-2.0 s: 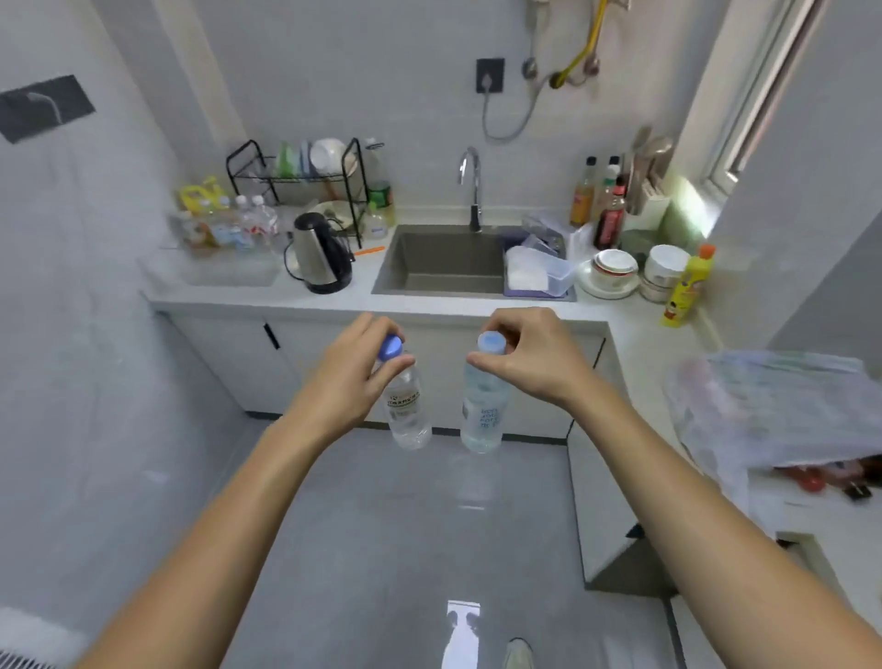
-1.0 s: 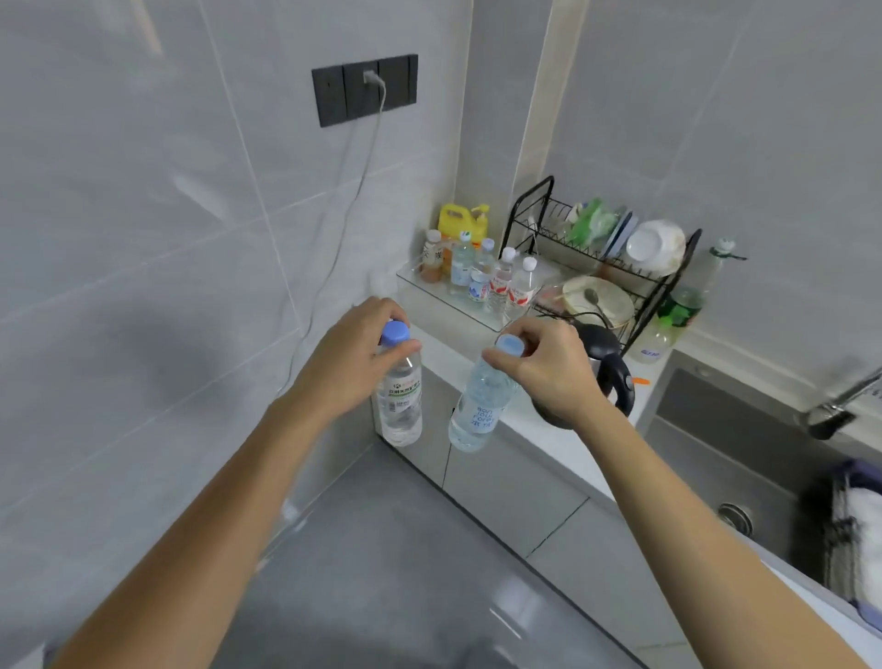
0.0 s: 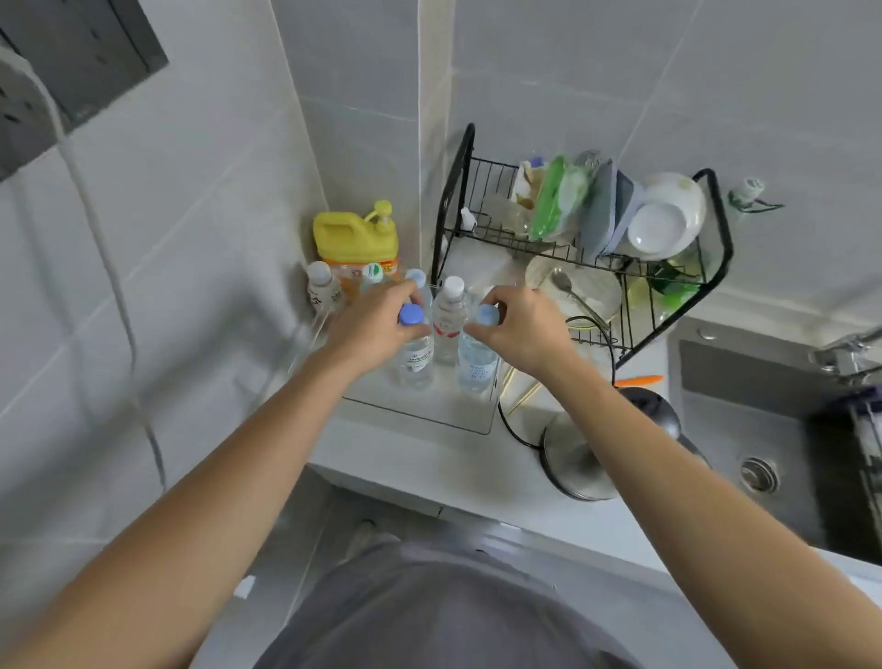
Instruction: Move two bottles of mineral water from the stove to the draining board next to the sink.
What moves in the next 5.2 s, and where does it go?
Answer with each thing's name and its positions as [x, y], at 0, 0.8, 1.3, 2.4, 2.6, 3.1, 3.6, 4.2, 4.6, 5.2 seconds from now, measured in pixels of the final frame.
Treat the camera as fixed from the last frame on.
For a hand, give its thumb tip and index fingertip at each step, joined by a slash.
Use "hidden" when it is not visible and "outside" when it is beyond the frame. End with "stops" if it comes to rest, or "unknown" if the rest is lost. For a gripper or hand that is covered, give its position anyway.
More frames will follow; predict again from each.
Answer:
clear water bottle with dark blue cap: [415, 350] [433, 352] [436, 349] [433, 346] hidden hidden hidden hidden hidden hidden
left hand: [429, 332]/[417, 313] [440, 344]/[451, 325] [434, 335]/[455, 319] [513, 287]/[515, 260] [643, 310]/[662, 257] outside unknown
right hand: [465, 326]/[485, 317] [468, 344]/[484, 326] [472, 343]/[487, 322] [549, 293]/[574, 277] [706, 330]/[754, 309] outside unknown

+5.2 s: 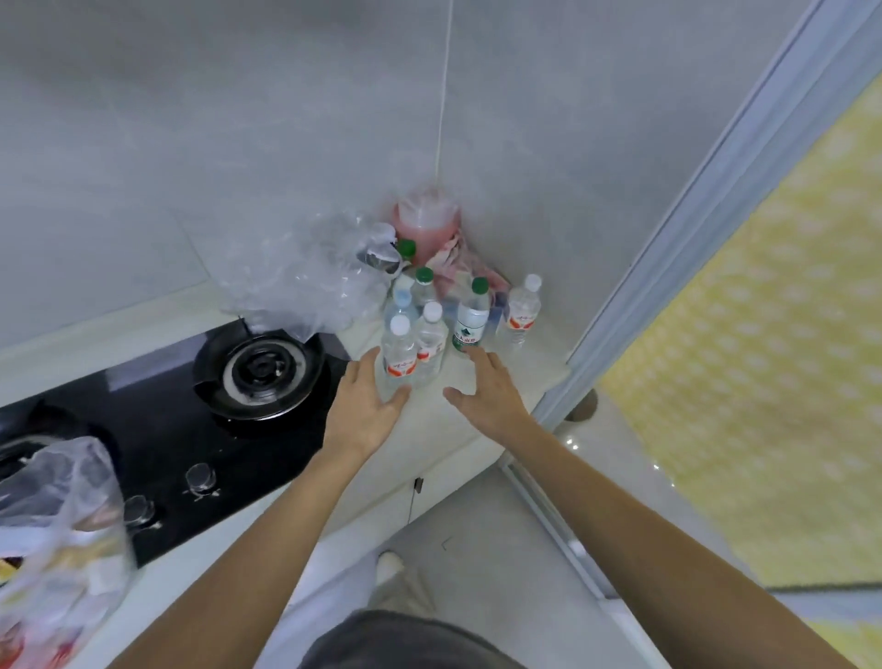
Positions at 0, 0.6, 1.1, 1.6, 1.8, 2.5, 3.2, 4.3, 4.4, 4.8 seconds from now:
white-capped water bottle with red and white label: [400, 355] [401, 349] [420, 401] [416, 415] [412, 415] [327, 451] hidden hidden hidden hidden
white-capped water bottle with red and white label: [429, 341] [429, 331] [458, 364] [456, 382] [451, 379] [383, 385] hidden hidden hidden hidden
left hand: [407, 388]/[379, 350] [427, 355]/[393, 340] [440, 403]/[422, 379] [446, 420]/[415, 397] [438, 422]/[410, 402] [358, 438]/[324, 435] unknown
right hand: [447, 392]/[464, 348] [419, 342]/[429, 322] [451, 372]/[457, 352] [453, 406]/[449, 373] [452, 409]/[445, 375] [395, 422]/[378, 392] unknown

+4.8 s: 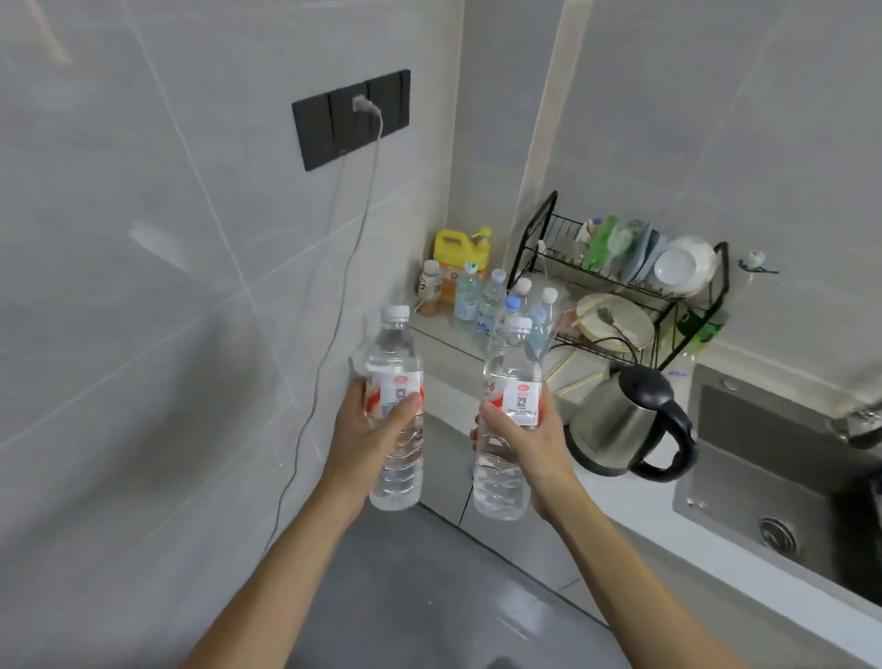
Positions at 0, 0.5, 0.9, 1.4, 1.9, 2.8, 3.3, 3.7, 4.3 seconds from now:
white-capped water bottle with red and white label: [394, 410] [461, 279] [447, 256] [442, 276] [445, 302] [456, 281] stops
white-capped water bottle with red and white label: [509, 418] [527, 305] [502, 279] [472, 310] [471, 324] [479, 298] stops
left hand: [416, 401]/[401, 388] [474, 284]/[453, 267] [453, 248]/[445, 246] [459, 291]/[449, 277] [451, 332]/[453, 309] [461, 290]/[461, 282] [462, 293]/[460, 282] [462, 294]/[457, 283] [482, 258]/[482, 245]
right hand: [481, 411]/[502, 396] [509, 306]/[522, 299] [490, 273]/[507, 267] [459, 320]/[474, 301] [457, 339]/[472, 321] [481, 294]/[493, 286] [481, 295]/[494, 287] [479, 295]/[492, 286] [502, 274]/[516, 270]

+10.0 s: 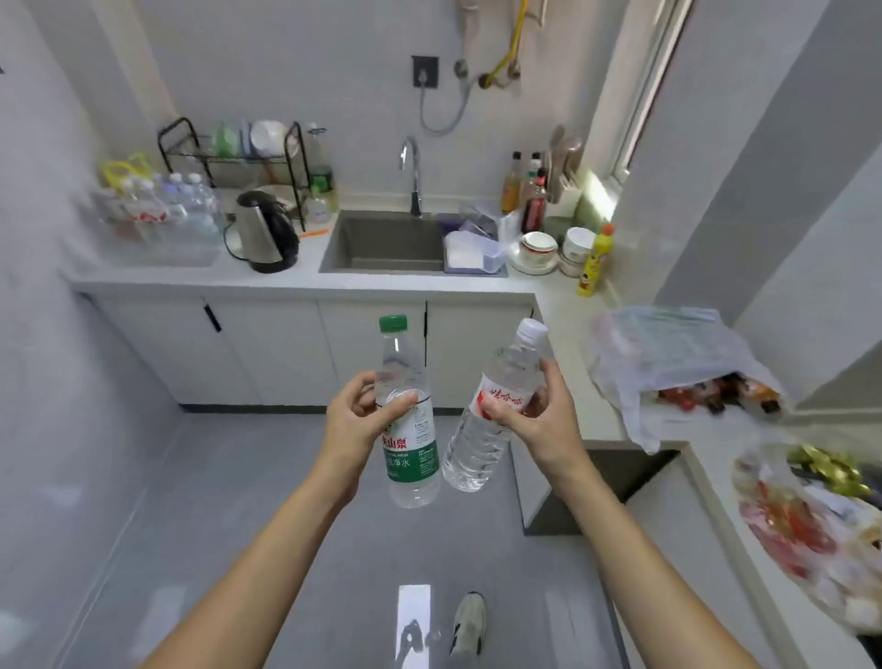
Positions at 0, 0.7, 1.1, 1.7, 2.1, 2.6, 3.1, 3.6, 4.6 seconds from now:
green-capped water bottle with white and green label: [407, 412] [168, 282] [100, 200] [113, 151] [134, 174] [144, 190] [142, 190] [139, 185] [125, 154]
white-capped water bottle with red and white label: [495, 407] [235, 253] [159, 199] [157, 151] [164, 184] [168, 199] [165, 193] [163, 191] [142, 158]
left hand: [422, 401]/[399, 383] [176, 278]/[156, 273] [113, 193]/[96, 199] [129, 162]/[111, 157] [154, 186]/[146, 183] [165, 206]/[160, 195] [165, 207]/[165, 196] [164, 206]/[164, 196] [230, 150]/[246, 136]
right hand: [483, 403]/[516, 364] [229, 252]/[234, 228] [149, 199]/[162, 181] [151, 158]/[162, 143] [162, 196]/[172, 180] [168, 217]/[181, 198] [176, 207]/[182, 196] [176, 206]/[183, 196] [238, 161]/[265, 149]

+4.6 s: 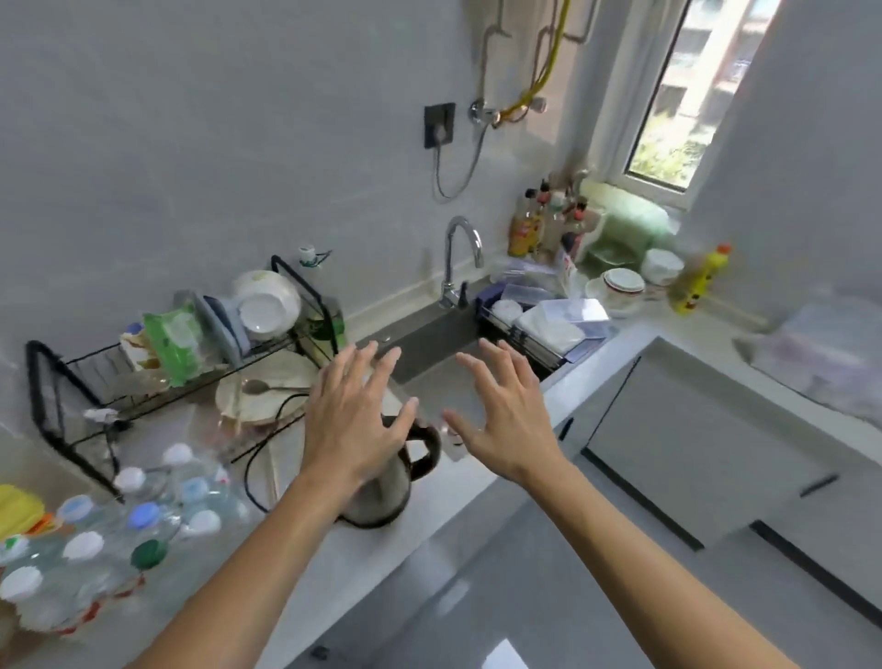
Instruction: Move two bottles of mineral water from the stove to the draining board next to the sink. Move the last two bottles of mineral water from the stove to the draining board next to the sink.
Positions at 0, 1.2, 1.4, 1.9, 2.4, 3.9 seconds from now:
left hand: [413, 396]/[394, 347] outside outside outside outside outside
right hand: [444, 408]/[458, 355] outside outside outside outside outside

